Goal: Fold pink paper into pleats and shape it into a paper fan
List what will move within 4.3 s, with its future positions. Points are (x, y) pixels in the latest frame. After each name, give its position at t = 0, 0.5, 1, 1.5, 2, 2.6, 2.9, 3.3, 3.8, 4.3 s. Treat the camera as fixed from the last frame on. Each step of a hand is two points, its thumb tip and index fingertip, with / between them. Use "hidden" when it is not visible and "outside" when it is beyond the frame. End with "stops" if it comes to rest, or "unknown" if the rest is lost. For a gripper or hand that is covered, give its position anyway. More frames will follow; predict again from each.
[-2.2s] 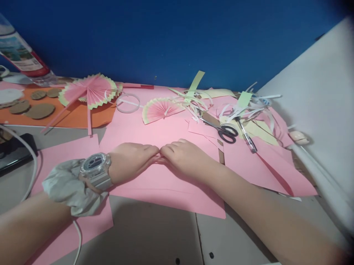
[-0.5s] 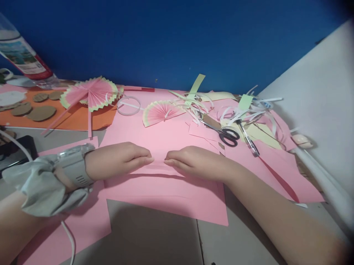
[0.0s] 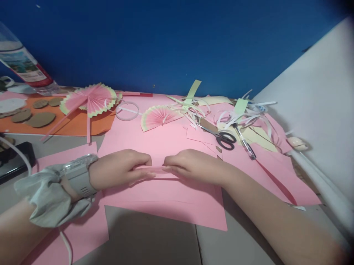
pleated pink paper strip: (158, 172) (160, 162) (160, 163) (160, 163) (160, 164) (161, 166) (159, 168) (160, 167) (160, 164) (160, 163)
left hand: (157, 171)/(145, 177) (155, 161)/(152, 166) (154, 162)/(153, 165) (164, 166)/(162, 165) (159, 164)/(155, 165) (161, 164)/(153, 170) (157, 161)/(144, 174) (159, 161)/(148, 175) (160, 158)/(152, 170) (161, 160)/(153, 168)
right hand: (166, 166)/(177, 174) (171, 158)/(182, 166) (171, 159)/(181, 167) (165, 164)/(170, 168) (169, 161)/(171, 166) (164, 164)/(174, 169) (159, 167)/(174, 174) (160, 165)/(175, 171) (162, 161)/(176, 168) (163, 162)/(175, 169)

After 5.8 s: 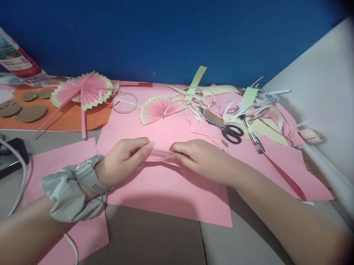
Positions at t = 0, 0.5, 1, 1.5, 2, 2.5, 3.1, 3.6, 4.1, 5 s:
left hand: (154, 146)/(140, 162) (142, 138)/(131, 156) (148, 143)/(150, 134) (154, 152)/(146, 158) (156, 154)/(148, 156) (154, 152)/(148, 157) (159, 160)/(153, 160) (155, 157)/(152, 158) (155, 157)/(152, 156) (156, 158)/(150, 155)
right hand: (171, 155)/(186, 162) (174, 152)/(184, 162) (169, 152)/(181, 160) (168, 154)/(177, 157) (168, 153)/(181, 161) (168, 153)/(168, 152) (163, 158)/(170, 163) (166, 159)/(164, 158) (168, 154)/(169, 160) (170, 150)/(170, 154)

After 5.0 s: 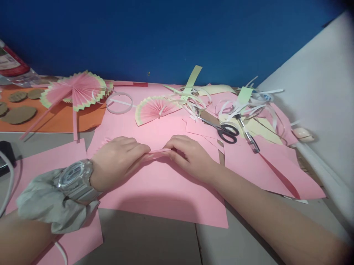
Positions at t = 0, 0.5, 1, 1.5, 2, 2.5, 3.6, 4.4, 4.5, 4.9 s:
pleated pink paper strip: (158, 155) (157, 140) (156, 148) (154, 152) (154, 149) (152, 148) (149, 142) (151, 146) stops
left hand: (151, 158)/(146, 154) (138, 139)/(137, 144) (145, 146)/(146, 146) (144, 149)/(143, 149) (131, 145)/(134, 147) (125, 145)/(132, 145) (121, 143)/(123, 142) (127, 143)/(121, 146) (129, 141)/(121, 144) (129, 143)/(127, 142)
right hand: (165, 149)/(166, 154) (178, 134)/(179, 141) (166, 146)/(167, 147) (165, 149)/(164, 152) (173, 145)/(173, 148) (174, 144)/(174, 147) (177, 142)/(175, 145) (183, 146)/(181, 151) (176, 146)/(180, 151) (175, 139)/(173, 142)

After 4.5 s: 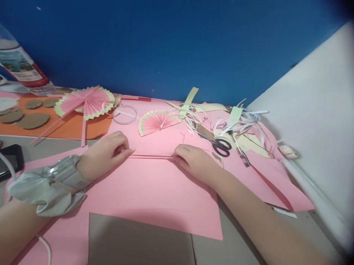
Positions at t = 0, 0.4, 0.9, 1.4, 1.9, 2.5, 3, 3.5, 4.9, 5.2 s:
pleated pink paper strip: (152, 155) (152, 155) (153, 154) (155, 154) (157, 156) (156, 159) (155, 162) (153, 160) (147, 176) (151, 173)
left hand: (132, 150)/(124, 153) (132, 152)/(130, 151) (134, 154)/(132, 153) (136, 153)/(137, 150) (137, 156)/(143, 156) (141, 162)/(147, 163) (147, 163)/(148, 164) (140, 160)/(138, 158) (149, 177)/(139, 193) (149, 169)/(145, 173)
right hand: (175, 157)/(178, 162) (174, 151)/(172, 153) (171, 155)/(174, 155) (170, 155)/(174, 156) (179, 154)/(173, 159) (170, 162)/(163, 163) (162, 164)/(159, 165) (169, 160)/(168, 162) (157, 176)/(148, 168) (155, 169)/(160, 172)

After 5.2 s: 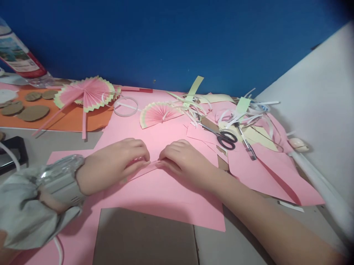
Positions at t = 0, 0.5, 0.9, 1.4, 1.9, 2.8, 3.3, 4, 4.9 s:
pleated pink paper strip: (153, 166) (157, 159) (155, 154) (155, 149) (154, 146) (155, 144) stops
left hand: (151, 161)/(147, 165) (152, 158)/(150, 161) (144, 153)/(143, 154) (135, 149)/(132, 150) (130, 144)/(129, 146) (128, 144)/(131, 144) (133, 144)/(132, 144) (125, 144)/(127, 147) (128, 147)/(130, 145)
right hand: (157, 161)/(163, 164) (163, 156)/(168, 162) (167, 153)/(171, 157) (174, 152)/(179, 151) (178, 149)/(179, 151) (181, 145)/(178, 148) (180, 143)/(178, 146) (190, 145)/(182, 150) (181, 148)/(182, 149)

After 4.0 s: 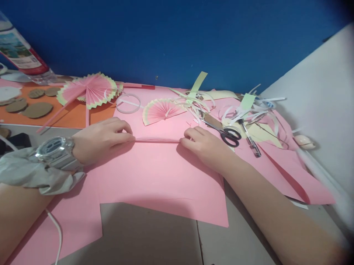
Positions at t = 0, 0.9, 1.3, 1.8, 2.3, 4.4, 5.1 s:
pleated pink paper strip: (158, 140) (157, 140) (158, 139) (160, 148) (160, 145) (150, 152) (150, 152)
left hand: (127, 140)/(130, 144) (131, 143)/(132, 142) (140, 143)/(135, 139) (155, 150)/(151, 150) (153, 141)/(148, 145) (142, 126)/(142, 140) (148, 135)/(146, 130)
right hand: (192, 141)/(185, 147) (183, 145)/(185, 146) (180, 141)/(180, 142) (168, 152)/(171, 148) (172, 148)/(178, 155) (158, 155)/(167, 165) (159, 155)/(167, 165)

